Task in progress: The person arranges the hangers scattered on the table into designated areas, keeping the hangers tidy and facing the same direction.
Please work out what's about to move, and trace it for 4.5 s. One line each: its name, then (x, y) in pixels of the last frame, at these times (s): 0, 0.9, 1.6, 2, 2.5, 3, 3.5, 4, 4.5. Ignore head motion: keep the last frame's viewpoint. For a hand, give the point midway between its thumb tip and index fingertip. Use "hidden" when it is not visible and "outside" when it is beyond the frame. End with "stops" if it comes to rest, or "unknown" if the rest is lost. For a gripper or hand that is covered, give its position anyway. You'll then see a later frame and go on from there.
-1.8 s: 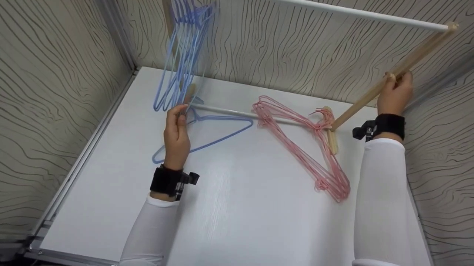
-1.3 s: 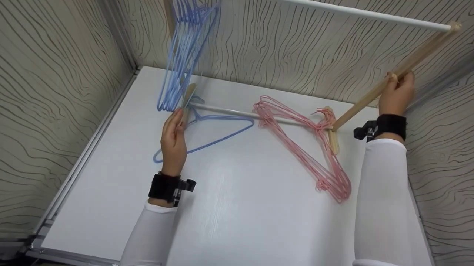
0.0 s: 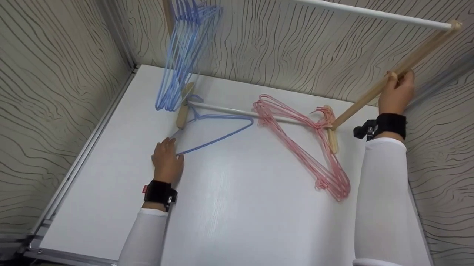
left hand: (184, 153) (174, 154) (174, 153) (172, 153) (173, 152) (170, 153) (169, 152) (177, 158) (182, 164)

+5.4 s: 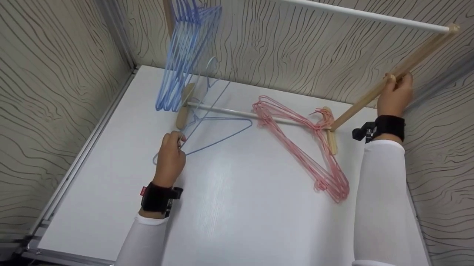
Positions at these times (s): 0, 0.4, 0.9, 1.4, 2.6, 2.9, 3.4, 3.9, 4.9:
blue wire hanger: (207, 102) (213, 92) (216, 73) (210, 55) (199, 45) (199, 46) (197, 49) (191, 53) hidden
left hand: (188, 151) (195, 144) (199, 130) (196, 115) (193, 102) (193, 100) (185, 101) (179, 109) (178, 130)

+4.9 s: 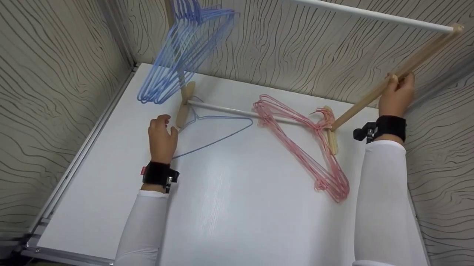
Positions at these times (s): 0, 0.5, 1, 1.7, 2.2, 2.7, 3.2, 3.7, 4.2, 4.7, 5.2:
blue wire hanger: (203, 131) (203, 131) (203, 131) (203, 130) (204, 128) (204, 127) (206, 127) (212, 131) (216, 125) (203, 104) (212, 89)
left hand: (179, 129) (178, 142) (182, 152) (179, 154) (180, 153) (180, 154) (183, 158) (184, 168) (190, 158) (186, 144) (187, 136)

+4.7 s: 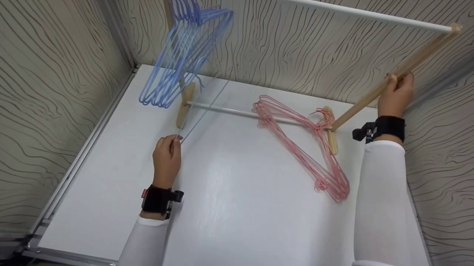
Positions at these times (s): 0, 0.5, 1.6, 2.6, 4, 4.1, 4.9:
blue wire hanger: (202, 106) (212, 90) (217, 64) (205, 50) (201, 53) (201, 53) hidden
left hand: (186, 145) (187, 137) (191, 116) (192, 99) (188, 116) (187, 118) (181, 120)

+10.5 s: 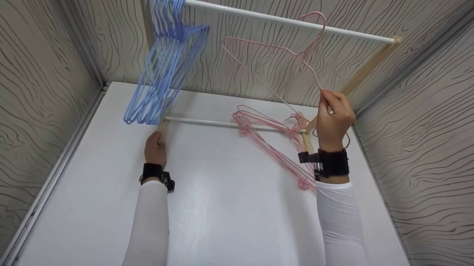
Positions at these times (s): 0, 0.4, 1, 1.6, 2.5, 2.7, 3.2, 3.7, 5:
pink wire hanger: (289, 80) (283, 75) (271, 75) (264, 78) (263, 77) (262, 78) (265, 78) stops
right hand: (327, 98) (318, 93) (304, 92) (296, 95) (297, 117) (295, 123) (301, 133) (309, 146) (316, 171)

